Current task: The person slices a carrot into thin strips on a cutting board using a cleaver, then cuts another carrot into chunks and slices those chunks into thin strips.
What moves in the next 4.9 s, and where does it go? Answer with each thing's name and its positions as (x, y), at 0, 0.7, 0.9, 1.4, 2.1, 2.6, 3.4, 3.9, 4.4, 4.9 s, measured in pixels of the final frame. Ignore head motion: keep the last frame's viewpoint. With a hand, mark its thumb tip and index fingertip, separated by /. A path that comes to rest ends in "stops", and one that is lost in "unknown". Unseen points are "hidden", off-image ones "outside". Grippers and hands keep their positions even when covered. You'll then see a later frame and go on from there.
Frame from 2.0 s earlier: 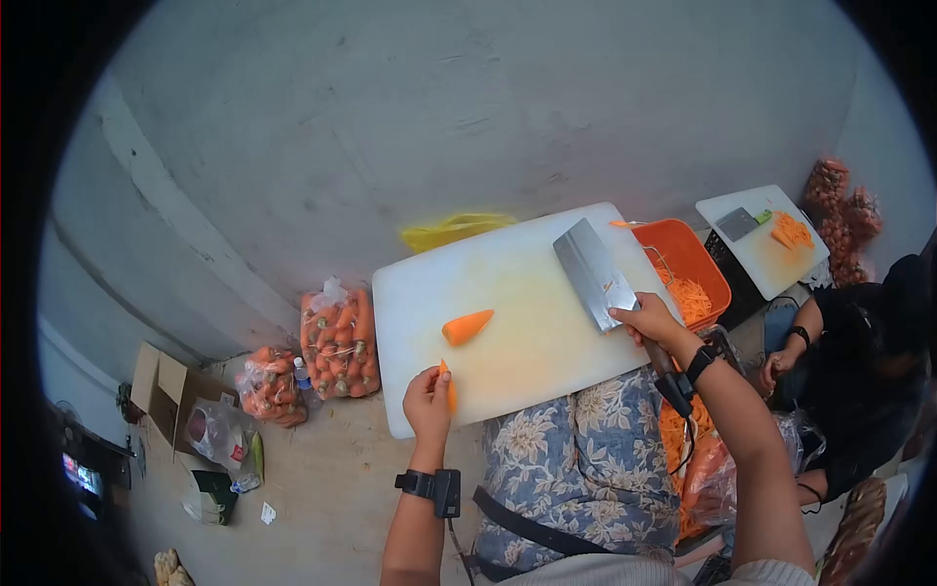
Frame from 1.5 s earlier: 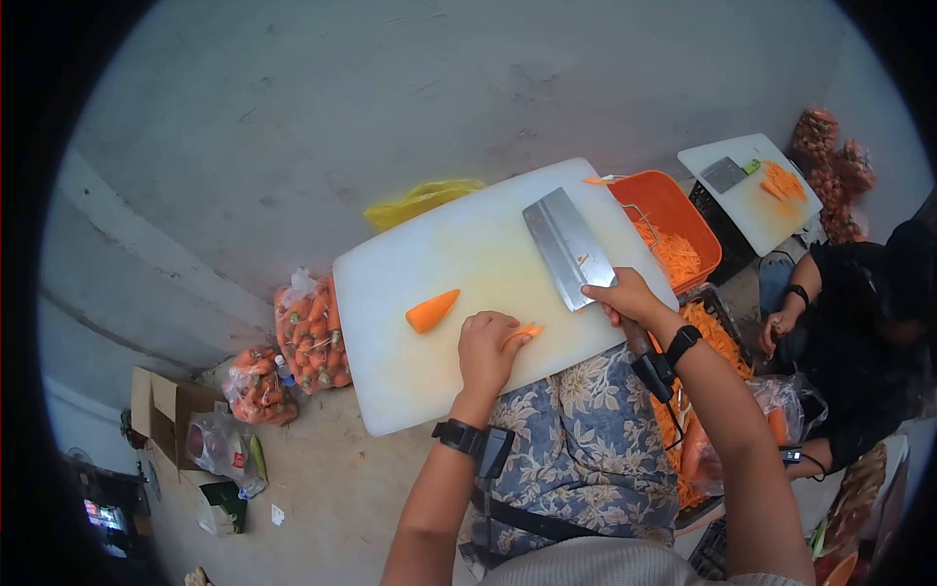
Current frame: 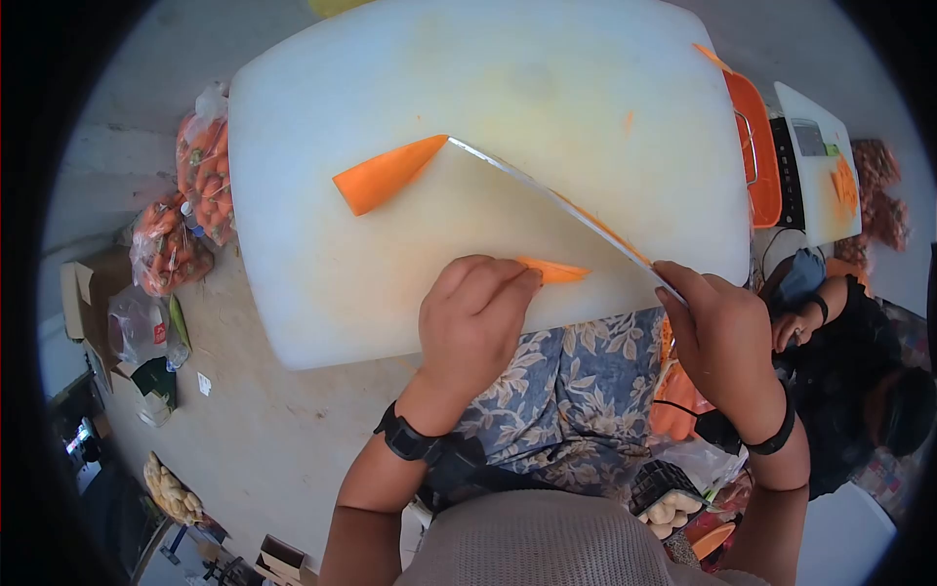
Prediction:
steel cleaver: (559, 201) (544, 307) (509, 299) (516, 299) (501, 299) (514, 268) (513, 242) (534, 273) (534, 253) (526, 260)
thin carrot piece: (542, 271) (548, 270) (550, 270) (554, 269) (547, 263) (546, 257) (523, 265) (535, 270) (528, 266) (530, 262)
left hand: (520, 292)/(533, 277) (522, 319)/(531, 293) (522, 311)/(529, 287) (516, 322)/(528, 299) (523, 313)/(531, 290) (506, 303)/(514, 281) (507, 288)/(494, 257) (505, 297)/(504, 279) (508, 306)/(517, 278) (504, 293)/(512, 274)
right hand: (671, 304)/(666, 275) (681, 345)/(660, 303) (658, 335)/(629, 286) (665, 339)/(634, 291) (661, 341)/(632, 293) (669, 327)/(636, 282) (646, 313)/(626, 285) (657, 337)/(638, 306) (663, 348)/(641, 308) (652, 346)/(634, 316)

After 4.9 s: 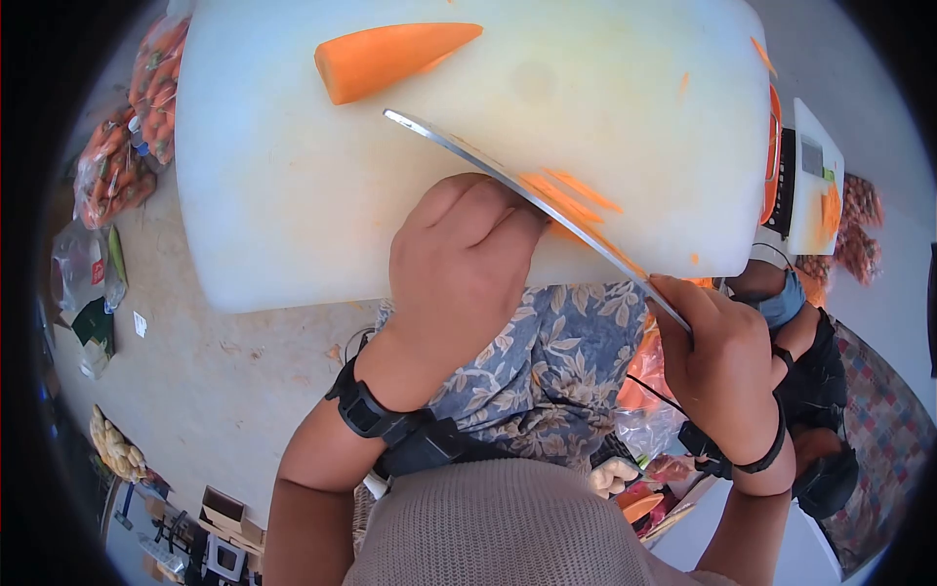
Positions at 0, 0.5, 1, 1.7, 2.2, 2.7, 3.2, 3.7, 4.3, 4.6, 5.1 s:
steel cleaver: (539, 201) (536, 175) (532, 182) (565, 199) (632, 262) (668, 197) (819, 177) (661, 33) (817, 198) (784, 203) (749, 198)
thin carrot piece: (559, 204) (564, 208) (580, 204) (594, 196) hidden hidden hidden hidden hidden hidden hidden
tapered carrot chunk: (389, 59) (389, 59) (389, 59) (389, 59) (415, 45) (405, 35) (409, 44) (409, 48) (412, 45) (412, 68) (473, 200)
left hand: (518, 236)/(534, 214) (525, 231)/(534, 218) (547, 226)/(545, 222) (550, 225)/(555, 201) (347, 143)/(332, 75) (387, 90)/(369, 18) (392, 105)/(368, 29) (406, 102)/(374, 33) (405, 99)/(373, 31) (401, 115)/(373, 50) (466, 258)/(449, 177)
right hand: (669, 325)/(659, 289) (650, 311)/(648, 281) (632, 297)/(640, 282) (621, 314)/(627, 296) (635, 346)/(625, 337) (673, 272)/(667, 280) (796, 209)/(783, 218) (676, 101)/(663, 108) (793, 210)/(783, 213) (772, 263)/(757, 262) (740, 297)/(741, 294)

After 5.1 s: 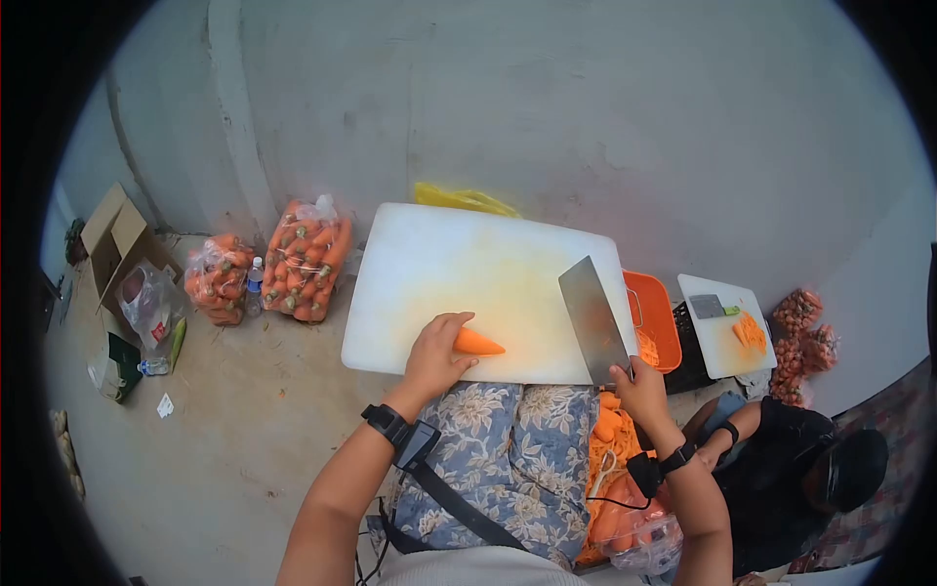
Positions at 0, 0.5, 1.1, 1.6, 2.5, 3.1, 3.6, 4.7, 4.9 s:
steel cleaver: (593, 319) (578, 321) (522, 331) (502, 367) (491, 391) (465, 370) (488, 395) (484, 400) (493, 403)
tapered carrot chunk: (474, 343) (480, 331) (490, 341) (481, 335) (486, 347) (484, 323) (482, 339) stops
left hand: (471, 358)/(468, 316) (480, 336)/(462, 316) (484, 360)/(483, 341) (469, 371)/(477, 355) (478, 387)/(482, 374) (477, 376)/(478, 353) (476, 385)/(476, 359) (480, 400)/(483, 375) (480, 376)/(482, 353)
right hand: (614, 368)/(621, 372) (602, 369)/(612, 371) (570, 372)/(572, 361) (582, 385)/(562, 356) (578, 376)/(547, 342) (550, 360)/(531, 339) (579, 368)/(552, 340) stops

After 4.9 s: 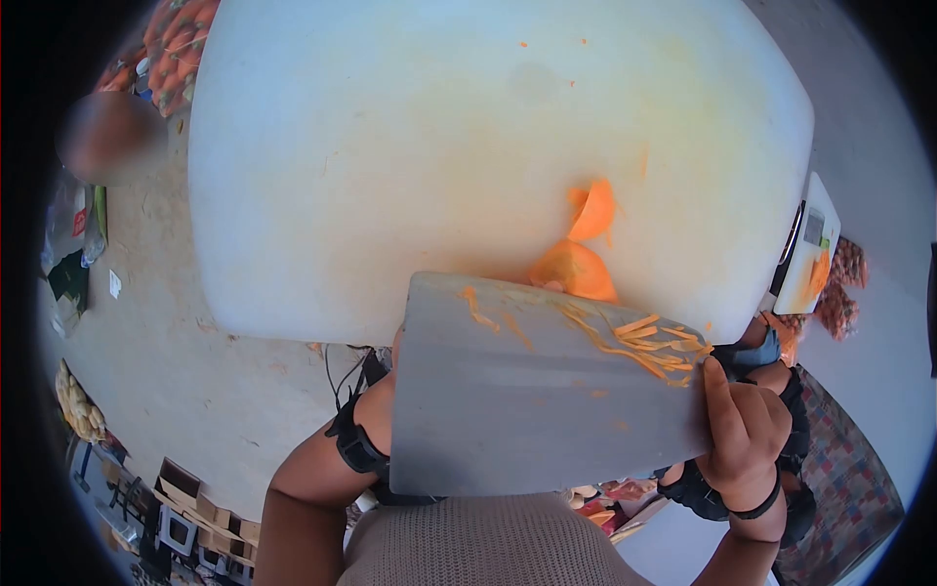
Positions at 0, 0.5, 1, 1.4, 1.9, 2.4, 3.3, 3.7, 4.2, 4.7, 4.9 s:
steel cleaver: (548, 387) (485, 317) (537, 382) (523, 375) (471, 302) (527, 377) (490, 369) (524, 380) (508, 385) (490, 332) (450, 268)
left hand: (539, 343)/(559, 300) (518, 373)/(536, 339) (534, 357)/(558, 324) (506, 381)/(524, 353) (514, 358)/(528, 315) (519, 367)/(534, 328) (494, 362)/(506, 339) (491, 363)/(506, 344) (471, 370)/(485, 355) (483, 353)/(505, 343) (518, 319)/(546, 308)
right hand: (715, 415)/(713, 356) (686, 343)/(665, 281) (712, 419)/(710, 362) (709, 387)/(698, 328) (676, 366)/(660, 304) (715, 412)/(707, 356) (700, 412)/(689, 346) (710, 426)/(711, 360) (698, 401)/(689, 342) (679, 401)/(684, 350) (641, 335)/(650, 323)

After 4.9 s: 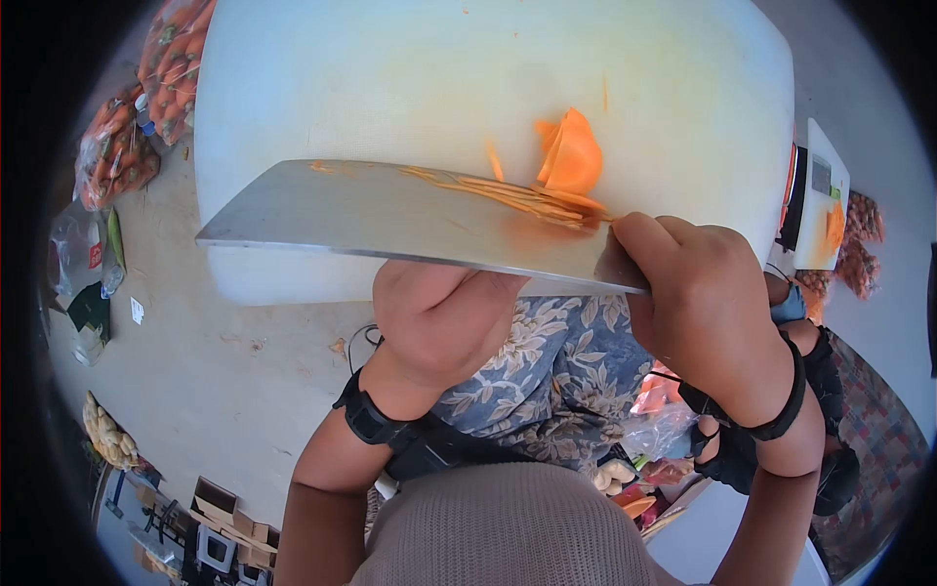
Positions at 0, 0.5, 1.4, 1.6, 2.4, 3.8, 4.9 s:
steel cleaver: (432, 223) (478, 296) (498, 296) (464, 249) (474, 270) (432, 225) (463, 247)
left hand: (502, 263)/(523, 243) (487, 313)/(494, 295) (482, 314)/(489, 295) (510, 279)/(520, 255) (513, 290)/(518, 260) (520, 276)/(534, 250) (509, 286)/(524, 260)
right hand: (636, 271)/(641, 253) (708, 361)/(687, 279) (711, 359)/(688, 273) (680, 308)/(671, 285) (703, 357)/(688, 301) (665, 300)/(637, 252) (687, 326)/(659, 279)

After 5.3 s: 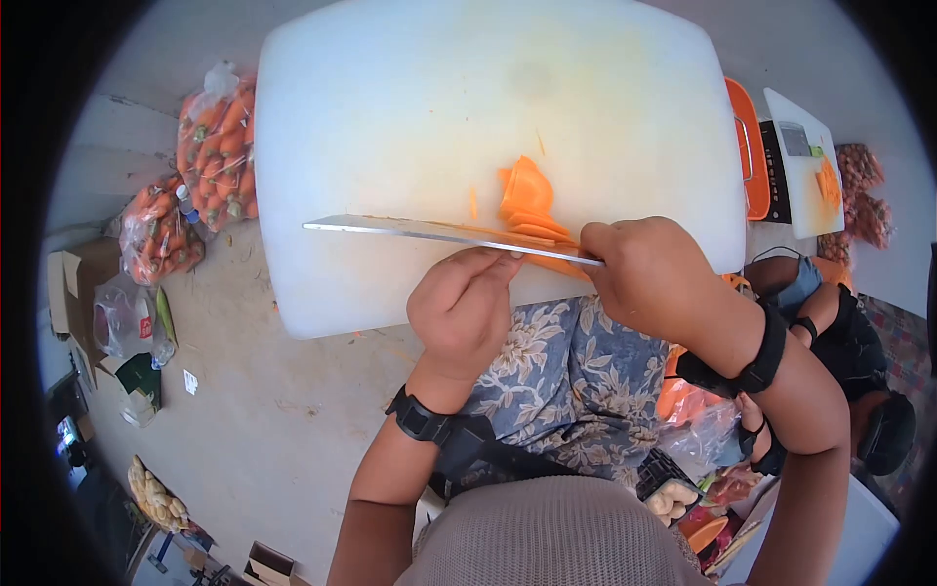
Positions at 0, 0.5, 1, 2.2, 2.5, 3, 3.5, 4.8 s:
steel cleaver: (457, 236) (540, 128) (689, 128) (675, 123) stops
tapered carrot chunk: (548, 262) (551, 254) (559, 269) (427, 156) stops
pile of carrot slices: (529, 199) (529, 199) (529, 199) (546, 187) (552, 190) (545, 196) (568, 236) (555, 247)
left hand: (505, 263)/(513, 258) (517, 264)/(511, 244) (542, 290)/(546, 262) (536, 216)/(537, 153) (542, 204)/(568, 127) (530, 232)/(546, 172) (577, 271)/(576, 183) (564, 276)/(564, 217)
right hand: (602, 266)/(602, 256) (615, 243)/(622, 237) (690, 218)/(692, 219) (685, 218)/(687, 215) (683, 214)/(688, 212) (685, 217)/(687, 214) stops

